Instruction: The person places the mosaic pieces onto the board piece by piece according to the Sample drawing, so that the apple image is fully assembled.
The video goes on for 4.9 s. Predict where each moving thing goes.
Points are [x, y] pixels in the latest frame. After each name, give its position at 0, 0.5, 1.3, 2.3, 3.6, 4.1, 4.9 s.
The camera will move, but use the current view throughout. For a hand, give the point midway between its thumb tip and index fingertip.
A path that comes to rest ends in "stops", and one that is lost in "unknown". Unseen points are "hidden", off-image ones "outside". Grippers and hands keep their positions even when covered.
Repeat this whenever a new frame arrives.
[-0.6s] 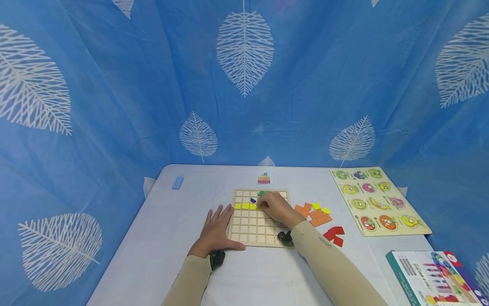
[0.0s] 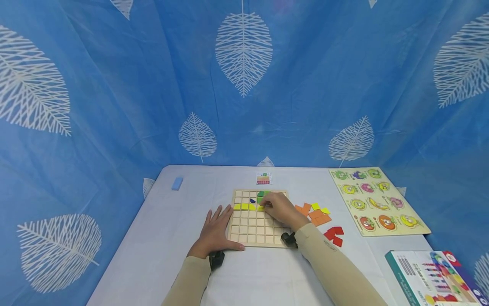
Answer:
yellow square tile: [316, 207] [316, 207] [315, 206] [316, 206] [313, 203] [298, 203] [271, 208]
right hand: [263, 208] [280, 204] [316, 204] [315, 207] [314, 206] [299, 204] [271, 209]

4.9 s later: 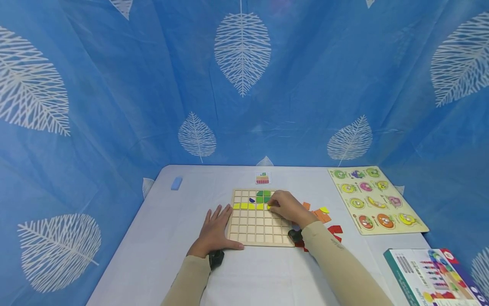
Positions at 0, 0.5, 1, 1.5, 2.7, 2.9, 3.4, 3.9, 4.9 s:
yellow square tile: [325, 210] [325, 210] [325, 210] [325, 210] hidden hidden hidden hidden [298, 204]
right hand: [270, 208] [267, 209] [267, 209] [274, 205] [324, 208] [323, 209] [323, 210] [321, 209] [296, 205]

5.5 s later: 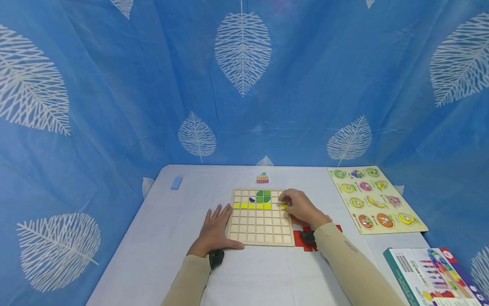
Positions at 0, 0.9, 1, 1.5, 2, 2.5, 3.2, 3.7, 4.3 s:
right hand: [284, 205] [282, 208] [282, 208] [279, 205] [275, 204] [275, 205] [291, 195] [306, 200] [308, 206]

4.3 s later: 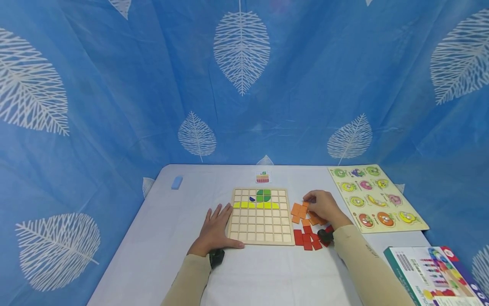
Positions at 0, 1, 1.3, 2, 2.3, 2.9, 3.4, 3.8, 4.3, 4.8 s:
orange square tile: [306, 205] [304, 202] [295, 201] [255, 208] [241, 212] [237, 213] stops
right hand: [308, 205] [304, 203] [297, 201] [255, 209] [243, 213] [238, 214] [257, 209] [289, 205] [297, 206] [297, 206]

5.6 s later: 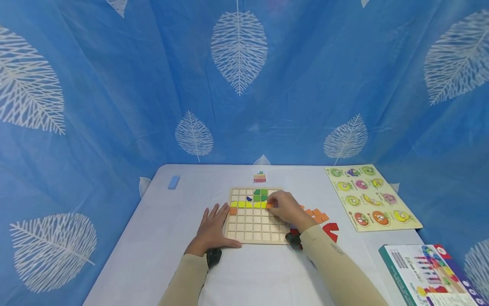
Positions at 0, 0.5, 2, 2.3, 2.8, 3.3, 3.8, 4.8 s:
orange square tile: [270, 206] [244, 211] stops
orange square tile: [300, 208] [300, 208] hidden [301, 207] [301, 205] [280, 205] [257, 210] [249, 211]
right hand: [269, 206] [243, 211] [297, 203] [302, 206] [301, 206] [280, 205] [257, 210] [252, 212]

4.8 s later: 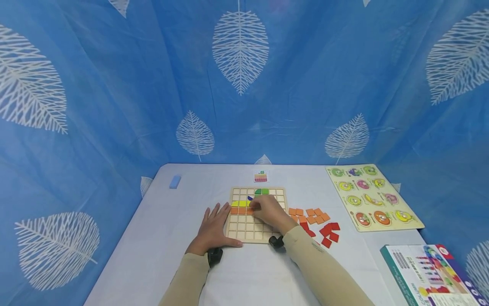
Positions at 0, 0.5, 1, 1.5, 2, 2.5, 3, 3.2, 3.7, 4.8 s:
orange square tile: [293, 212] [293, 212] [293, 211] [293, 210] [293, 207] [271, 209] [258, 211] stops
right hand: [253, 212] [288, 201] [295, 212] [294, 213] [294, 208] [272, 209] [259, 213] [260, 213] [263, 210] [301, 210]

